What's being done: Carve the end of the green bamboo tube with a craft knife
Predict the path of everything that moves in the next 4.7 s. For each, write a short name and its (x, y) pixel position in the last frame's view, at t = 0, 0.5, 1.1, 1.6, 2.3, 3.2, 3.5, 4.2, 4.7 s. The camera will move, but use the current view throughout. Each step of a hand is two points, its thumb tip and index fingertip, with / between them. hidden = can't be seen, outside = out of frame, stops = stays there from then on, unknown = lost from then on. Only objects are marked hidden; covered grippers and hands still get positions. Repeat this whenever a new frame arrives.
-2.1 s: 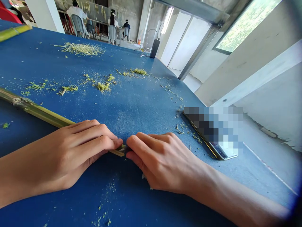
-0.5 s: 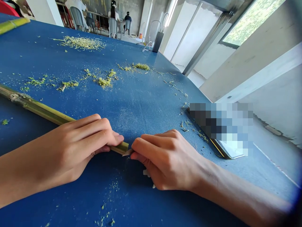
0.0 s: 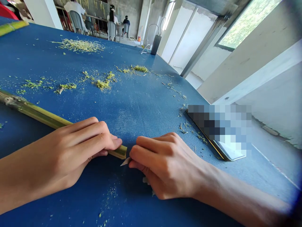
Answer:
long green bamboo tube with a node: (50, 119) (44, 116) outside (9, 107) (22, 107) (35, 110) (37, 108) (56, 122) (56, 122)
slim craft knife: (127, 161) (127, 160) (144, 141) (137, 133) (135, 142) (134, 148) (134, 145) (134, 147) (134, 137)
left hand: (101, 143)/(116, 151) (104, 144)/(117, 151) (84, 133)/(92, 140) (94, 134)/(99, 135) (96, 138)/(100, 136) (96, 143)/(103, 138) (93, 139)/(105, 136) (30, 96)/(82, 77) (36, 66)/(38, 103)
right hand: (133, 154)/(138, 164) (133, 155)/(137, 165) (141, 146)/(138, 146) (145, 134)/(141, 139) (141, 143)/(141, 149) (137, 149)/(139, 153) (138, 147)/(138, 149) (138, 151)/(139, 153) (138, 137)/(138, 141)

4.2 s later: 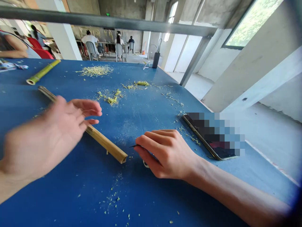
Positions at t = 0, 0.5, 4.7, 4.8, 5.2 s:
long green bamboo tube with a node: (90, 130) (90, 130) hidden (85, 125) (88, 126)
slim craft knife: (134, 146) (135, 140) (132, 156) (134, 154) (130, 160)
left hand: (81, 118)/(101, 104) (83, 104)/(82, 120) unknown
right hand: (136, 148)/(139, 151) (137, 139)/(138, 143) (146, 160)/(145, 172) (148, 157)/(147, 165) (144, 157)/(143, 165)

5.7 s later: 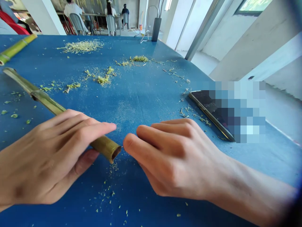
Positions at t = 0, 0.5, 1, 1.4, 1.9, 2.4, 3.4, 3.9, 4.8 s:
long green bamboo tube with a node: (56, 108) (55, 111) (47, 108) (44, 108) (40, 106) (31, 104) (27, 102) (23, 99) (22, 101)
slim craft knife: (121, 150) (117, 152) (116, 153) (115, 153) (115, 151) (108, 154) (104, 160) (105, 157) (97, 162)
left hand: (96, 149)/(118, 132) (103, 147)/(111, 142) (102, 147)/(111, 142) (97, 145)/(109, 143) (97, 144)/(108, 139) (92, 159)/(101, 143) (87, 157)/(99, 148) (82, 167)/(98, 142) (85, 162)/(97, 143)
right hand: (137, 144)/(139, 159) (134, 161)/(123, 161) (137, 149)/(129, 163) (131, 165)/(124, 167) (133, 155)/(131, 171) (121, 164)/(125, 174) (111, 167)/(114, 183) (127, 152)/(115, 168) (111, 167)/(112, 184)

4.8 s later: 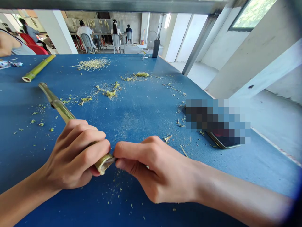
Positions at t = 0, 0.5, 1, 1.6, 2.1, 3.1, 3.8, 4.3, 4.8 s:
long green bamboo tube with a node: (68, 117) (68, 117) (69, 117) (69, 117) (70, 118) (72, 119) (73, 120) (75, 120) (78, 122)
slim craft knife: (113, 160) (112, 159) (114, 160) (114, 163) (117, 159) (117, 160) (116, 166) (119, 162) (118, 166)
left hand: (104, 159)/(111, 147) (99, 166)/(108, 149) (104, 156)/(111, 149) (104, 163)/(110, 151) unknown
right hand: (122, 164)/(124, 176) (118, 166)/(125, 173) (126, 162)/(121, 172) (119, 167)/(116, 179) (133, 156)/(124, 169) (129, 162)/(128, 174) (122, 169)/(126, 183) (138, 155)/(117, 163) (129, 164)/(115, 171)

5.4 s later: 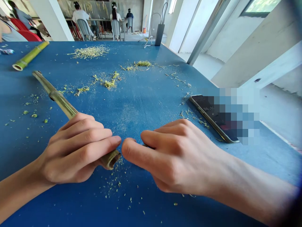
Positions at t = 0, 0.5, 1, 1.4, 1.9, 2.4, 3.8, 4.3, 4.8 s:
long green bamboo tube with a node: (69, 110) (69, 112) (66, 111) (65, 111) (61, 110) (64, 116) (58, 115) (59, 114) (60, 116)
slim craft knife: (118, 155) (120, 151) (121, 153) (120, 155) (118, 159) (116, 166) (117, 160) stops
left hand: (111, 149)/(118, 140) (115, 151)/(116, 141) (109, 145)/(117, 146) (107, 149)/(116, 143) (111, 171)/(115, 141) (115, 166)/(109, 150) (108, 147)/(110, 146) (112, 154)/(110, 146) (111, 152)/(107, 150)
right hand: (142, 145)/(133, 156) (142, 153)/(114, 150) (136, 152)/(126, 162) (140, 149)/(129, 160) (121, 158)/(132, 167) (120, 170)/(124, 186) (128, 164)/(121, 172) (121, 166)/(121, 172) (129, 160)/(120, 172)

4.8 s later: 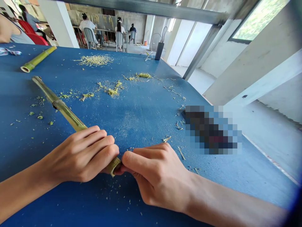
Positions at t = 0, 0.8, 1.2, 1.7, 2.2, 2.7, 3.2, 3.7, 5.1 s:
long green bamboo tube with a node: (73, 120) (76, 119) (86, 123) (84, 122) (85, 121) (86, 123) (86, 123) hidden (86, 120)
slim craft knife: (120, 165) (124, 158) (126, 155) (127, 155) (125, 155) (126, 155) (127, 156) (127, 158) (128, 150)
left hand: (115, 155)/(111, 153) (120, 162)/(117, 151) (114, 146)/(117, 154) (116, 147)/(114, 155) (114, 147)/(113, 155) (117, 148)/(113, 156) (115, 146)/(112, 155) unknown
right hand: (131, 164)/(121, 175) (129, 155)/(132, 161) (129, 147)/(134, 156) (132, 148)/(134, 160) (131, 146)/(130, 159) (131, 145)/(129, 157) (135, 147)/(131, 155) (131, 149)/(132, 160) (136, 148)/(140, 158)

